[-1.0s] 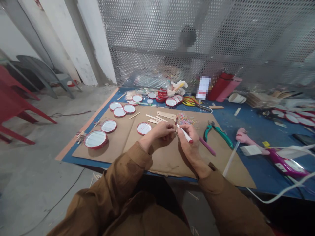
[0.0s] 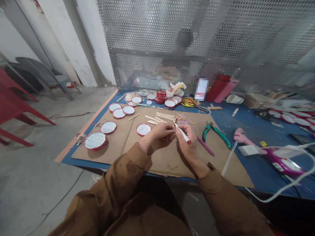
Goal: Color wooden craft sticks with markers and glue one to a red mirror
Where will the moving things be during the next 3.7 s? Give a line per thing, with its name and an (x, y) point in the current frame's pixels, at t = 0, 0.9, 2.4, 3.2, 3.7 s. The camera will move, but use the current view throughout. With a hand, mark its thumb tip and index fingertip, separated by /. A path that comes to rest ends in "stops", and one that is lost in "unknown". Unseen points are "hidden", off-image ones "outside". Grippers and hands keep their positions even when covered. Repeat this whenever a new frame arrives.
white marker with red end: (184, 134) (190, 137) (218, 145) stops
wooden craft stick with red marks: (175, 123) (175, 123) (167, 141) (166, 143) (156, 138)
left hand: (174, 132)/(174, 135) (174, 131)/(173, 135) (165, 143)/(165, 139) (160, 150)/(159, 149) (160, 147)/(155, 150)
right hand: (177, 129)/(178, 128) (183, 129)/(183, 128) (229, 129)/(226, 130) outside/(310, 161) (270, 152)/(265, 150)

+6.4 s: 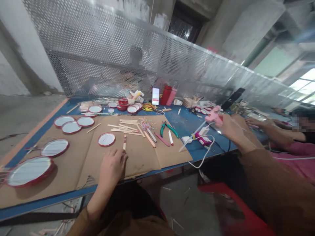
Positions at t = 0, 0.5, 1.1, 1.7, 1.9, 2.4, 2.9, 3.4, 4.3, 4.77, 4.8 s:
pink hot glue gun: (215, 117) (180, 148) (145, 143) (140, 146) (141, 147) (139, 147) (140, 148) (140, 150) (143, 153) stops
left hand: (125, 154)/(125, 155) (122, 156)/(124, 157) (129, 160)/(129, 160) (130, 161)/(130, 161) (131, 161)/(130, 161) (130, 161)/(130, 160) (129, 160)/(129, 161) (130, 161)/(129, 163) stops
right hand: (215, 121)/(219, 117) (177, 154)/(180, 160) (136, 147)/(140, 148) (132, 152)/(138, 159) (131, 152)/(134, 156) (128, 154)/(132, 152) (129, 156)/(132, 152) (130, 159)/(134, 162) (133, 162)/(136, 156) (133, 163)/(136, 159) (133, 163)/(136, 160)

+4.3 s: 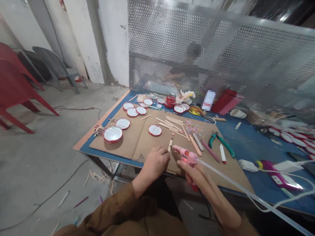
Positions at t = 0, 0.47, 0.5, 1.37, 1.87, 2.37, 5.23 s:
pink hot glue gun: (188, 156) (188, 157) (188, 157) (188, 160) (188, 159) (187, 151) (235, 147)
left hand: (169, 157)/(169, 159) (169, 157)/(168, 157) (169, 157)/(168, 157) (169, 157)/(168, 158) (169, 156)/(168, 159) (169, 156)/(168, 158) (164, 143)/(159, 145)
right hand: (176, 159)/(176, 155) (177, 160)/(176, 158) (176, 161)/(175, 159) (176, 165)/(175, 162) (177, 163)/(175, 159) (176, 155)/(175, 154) unknown

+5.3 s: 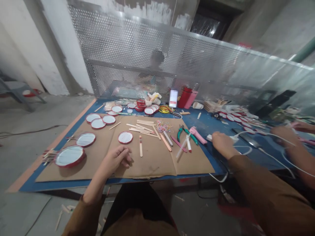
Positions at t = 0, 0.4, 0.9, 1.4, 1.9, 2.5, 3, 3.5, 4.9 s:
wooden craft stick with red marks: (141, 146) (141, 146) (141, 146) (138, 142) (140, 140) (141, 139) (141, 140) (141, 140) hidden
round red-rimmed mirror: (125, 137) (125, 137) (125, 138) (143, 155) (144, 153) (142, 152) (143, 151) (142, 151) (140, 152)
left hand: (132, 149)/(130, 153) (112, 142)/(115, 144) (116, 143)/(117, 145) (137, 149)/(137, 154) (138, 148)/(139, 152) (136, 149)/(136, 150) (136, 149)/(135, 150) (135, 150)/(134, 152) (117, 136)/(120, 141)

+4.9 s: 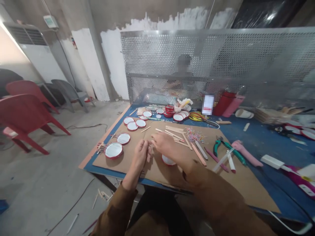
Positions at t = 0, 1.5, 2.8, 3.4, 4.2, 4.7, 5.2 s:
thin wooden stick: (145, 129) (139, 142) (154, 148) (156, 149) (149, 146) (164, 154) (168, 159)
green-handled cutting pliers: (225, 147) (225, 147) (256, 148) (185, 168) (155, 185) (191, 184) (181, 185)
left hand: (149, 139)/(150, 144) (148, 145)/(147, 152) (157, 151)/(157, 157) (158, 154)/(157, 159) (149, 149)/(147, 156) (162, 156)/(162, 161) (165, 161)/(166, 166)
right hand: (153, 141)/(153, 141) (225, 149)/(224, 152) (257, 135)/(258, 142) (180, 153)/(175, 155) (143, 189)/(148, 164) (182, 182)/(179, 179) (175, 190)/(176, 189)

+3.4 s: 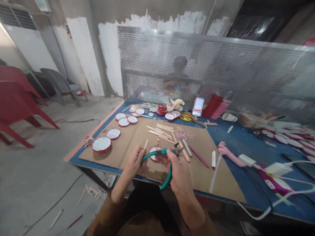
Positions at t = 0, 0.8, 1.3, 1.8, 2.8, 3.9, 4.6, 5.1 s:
thin wooden stick: (145, 146) (137, 141) (150, 149) (153, 155) (154, 159) (158, 159) (158, 158) (159, 161)
green-handled cutting pliers: (167, 161) (138, 175) (169, 175) (161, 177) (159, 179) stops
left hand: (146, 149)/(145, 153) (138, 144)/(136, 151) (149, 151)/(149, 156) (151, 156)/(152, 161) (153, 158)/(153, 163) (154, 160)/(156, 164) (153, 160)/(154, 164) (154, 161)/(155, 167)
right hand: (165, 148)/(160, 150) (128, 181)/(134, 157) (165, 174)/(164, 173) (158, 182)/(160, 182) (156, 184)/(158, 183) (157, 183)/(159, 182) (158, 185)/(158, 182) (158, 188)/(157, 181)

